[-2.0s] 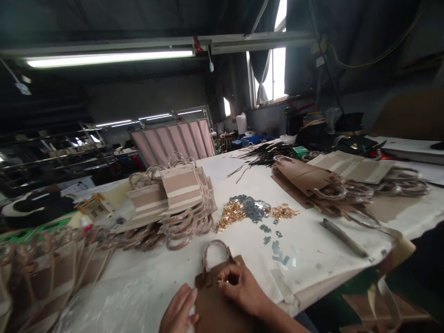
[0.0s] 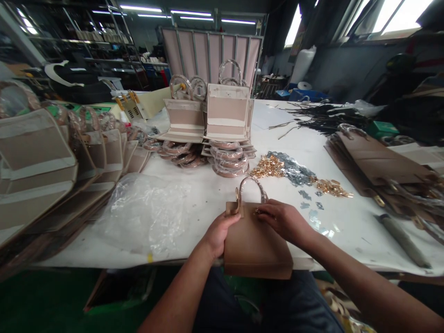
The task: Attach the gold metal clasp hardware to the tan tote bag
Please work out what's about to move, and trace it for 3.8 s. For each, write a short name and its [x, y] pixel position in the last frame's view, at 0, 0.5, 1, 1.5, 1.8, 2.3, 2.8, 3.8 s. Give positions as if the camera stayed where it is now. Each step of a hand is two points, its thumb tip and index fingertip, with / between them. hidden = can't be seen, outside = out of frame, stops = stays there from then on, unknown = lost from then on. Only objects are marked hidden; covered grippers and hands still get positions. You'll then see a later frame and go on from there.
right hand: [262, 214]/[256, 214] [260, 214]/[253, 212] [258, 215]/[256, 216] [259, 216]/[256, 217] [258, 217]/[256, 219] [257, 215]/[257, 219] [257, 217]/[255, 219] [253, 218]/[254, 217]

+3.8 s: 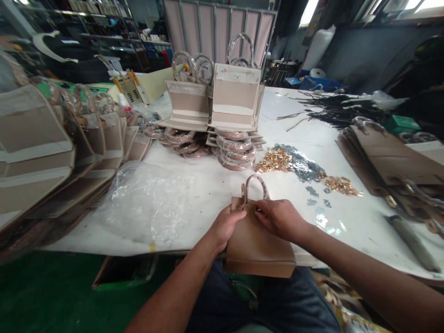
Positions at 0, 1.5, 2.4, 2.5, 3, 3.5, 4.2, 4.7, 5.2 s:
tan tote bag panel with handle: [257, 238] [262, 237] [289, 242] [290, 241] [285, 236] [283, 235] [271, 255] [263, 248] [255, 248]
gold twist-lock clasp: [255, 210] hidden [278, 207] [278, 206] [274, 207] [273, 207] hidden hidden hidden
small gold metal fitting: hidden hidden hidden hidden hidden [359, 183] [258, 229] [254, 217] [246, 220]
left hand: [250, 212]/[251, 206] [254, 209]/[250, 204] [273, 209]/[262, 200] [273, 209]/[261, 199] [266, 206]/[254, 201] [262, 201]/[249, 210] [244, 218]/[243, 218] [239, 213]/[237, 202] [235, 214]/[232, 202]
right hand: [258, 213]/[258, 211] [260, 213]/[255, 208] [344, 218]/[338, 219] [344, 218]/[338, 218] [333, 184]/[334, 183] [353, 185]/[343, 184] [260, 220]/[255, 219] [257, 218]/[251, 218] [248, 223]/[250, 223]

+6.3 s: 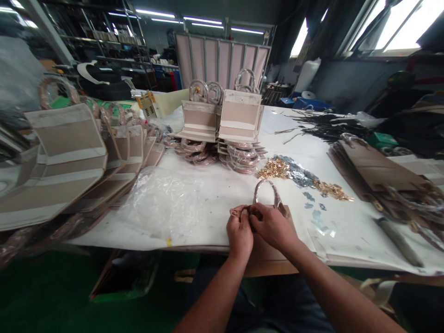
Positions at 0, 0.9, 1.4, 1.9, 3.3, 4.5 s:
tan tote bag panel with handle: [267, 240] [274, 234] [292, 224] [301, 235] [280, 235] [281, 238]
gold twist-lock clasp: hidden [265, 208] [278, 207] hidden hidden hidden
small gold metal fitting: [249, 213] [263, 211] [271, 209] [278, 212] hidden hidden
small gold metal fitting: hidden hidden [324, 183] [319, 209] [290, 212] [295, 210]
left hand: [245, 209]/[250, 207] [252, 205]/[238, 197] [270, 204]/[263, 190] [310, 214]/[315, 202] [280, 208]/[282, 208] [284, 221]/[276, 210]
right hand: [253, 215]/[251, 218] [314, 205]/[309, 201] [326, 187]/[324, 185] [327, 210]/[313, 212] [297, 217]/[290, 215] [299, 211]/[293, 210]

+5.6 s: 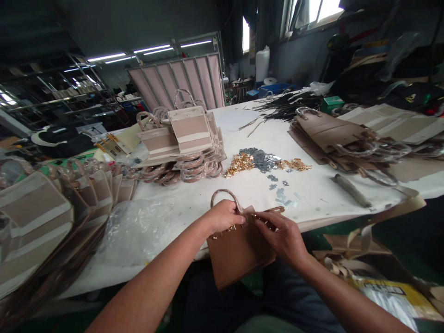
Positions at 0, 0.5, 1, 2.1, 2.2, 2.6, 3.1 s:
right hand: [259, 220]/[254, 216] [259, 223]/[253, 217] [257, 225]/[252, 225] [259, 227]/[254, 229] [259, 227]/[254, 229] [256, 223]/[250, 219] [253, 223]/[251, 226]

